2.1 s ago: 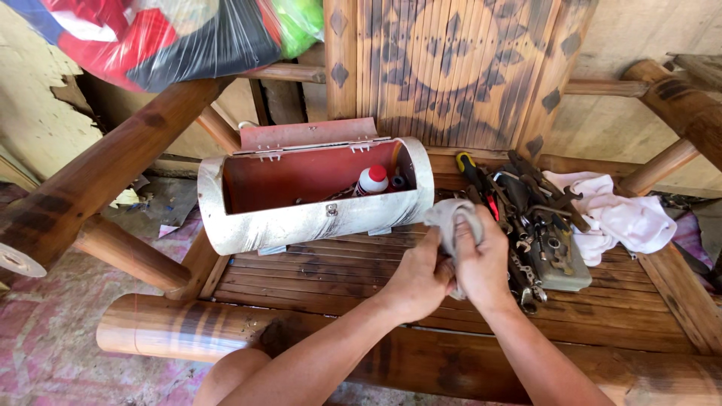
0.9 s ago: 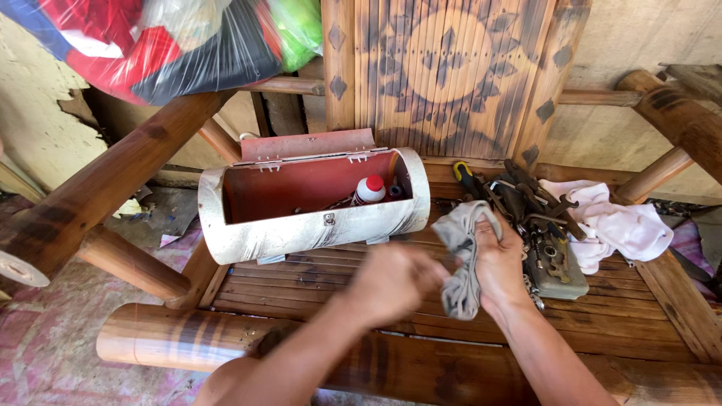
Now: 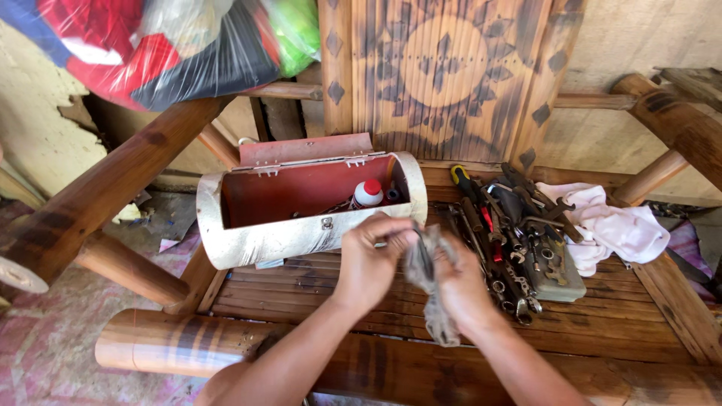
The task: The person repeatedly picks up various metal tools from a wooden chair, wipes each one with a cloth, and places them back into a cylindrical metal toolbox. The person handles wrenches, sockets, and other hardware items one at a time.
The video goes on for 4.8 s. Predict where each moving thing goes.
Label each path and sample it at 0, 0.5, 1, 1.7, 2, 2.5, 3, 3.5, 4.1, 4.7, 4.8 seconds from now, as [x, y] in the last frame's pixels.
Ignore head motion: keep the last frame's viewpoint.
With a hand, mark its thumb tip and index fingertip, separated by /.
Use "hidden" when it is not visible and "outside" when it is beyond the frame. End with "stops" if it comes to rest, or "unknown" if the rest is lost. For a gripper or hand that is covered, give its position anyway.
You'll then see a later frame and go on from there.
gray wiping cloth: [431, 280] [479, 262] [432, 263] [444, 249] [425, 279] [432, 294] [432, 273] [422, 286] [418, 293] [417, 255] [409, 259]
black hex key: [406, 231] [469, 249] hidden hidden hidden hidden [406, 237] [396, 242] hidden hidden hidden
left hand: [419, 240]/[421, 233] [429, 277]/[456, 265] [399, 237]/[409, 238] [416, 248]/[424, 261] [412, 250]/[413, 267] [413, 251]/[411, 268] [391, 234]/[390, 255] [385, 235]/[391, 242] [385, 231]/[389, 236] [388, 254]/[393, 255] [394, 259]/[398, 256]
right hand: [430, 245]/[416, 246] [509, 220]/[486, 217] [461, 238]/[444, 230] [450, 241]/[454, 233] [424, 250]/[420, 236] [412, 259]/[409, 257] [425, 249]/[419, 244] [406, 255]/[405, 236] [410, 230]/[399, 233] [433, 265]/[418, 232] [436, 268]/[414, 231]

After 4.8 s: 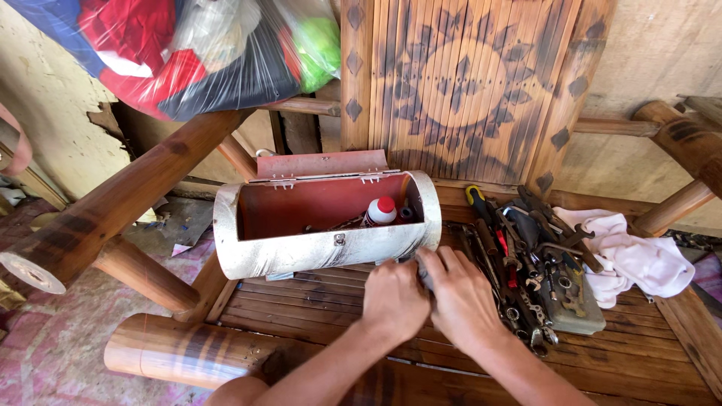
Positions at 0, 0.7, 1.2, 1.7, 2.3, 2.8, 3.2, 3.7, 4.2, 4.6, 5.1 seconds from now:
gray wiping cloth: [424, 277] [437, 308] [458, 289] [505, 271] [562, 264] [543, 259] [532, 260] [445, 274] [484, 253] [507, 257] [490, 255]
long dark ring wrench: [475, 248] [475, 248] [475, 248] [475, 248] [475, 248] [492, 265] [470, 273] [440, 288] [456, 299] [484, 308] [472, 306]
left hand: [408, 277]/[413, 274] [392, 243]/[392, 247] [429, 260]/[425, 277] [328, 197]/[312, 195] [445, 228]/[455, 227] [486, 283]/[462, 267] [471, 264]/[475, 263] [443, 278]/[452, 268] [459, 299]/[469, 287] [469, 318]/[481, 284] [467, 310]/[481, 282]
right hand: [451, 288]/[430, 249] [426, 274]/[424, 266] [482, 234]/[467, 243] [529, 226]/[523, 228] [595, 226]/[595, 225] [552, 231]/[560, 233] [555, 226]/[565, 229] [451, 259]/[460, 245] [479, 242]/[494, 248] [528, 226]/[534, 232] [500, 237]/[508, 229]

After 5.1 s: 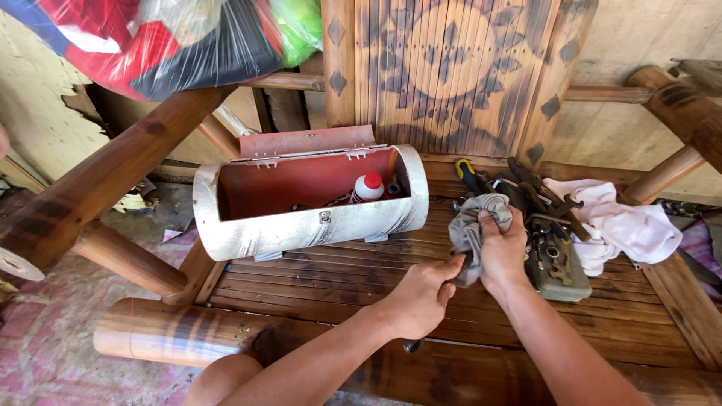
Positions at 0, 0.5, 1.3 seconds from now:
gray wiping cloth: [474, 229] [493, 228] [502, 217]
long dark ring wrench: [451, 280] [432, 268] [453, 288]
left hand: [449, 285]/[463, 256] [434, 285]/[454, 258] [471, 296]/[468, 261]
right hand: [483, 211]/[491, 203] [502, 208]/[496, 200] [521, 197]/[526, 187]

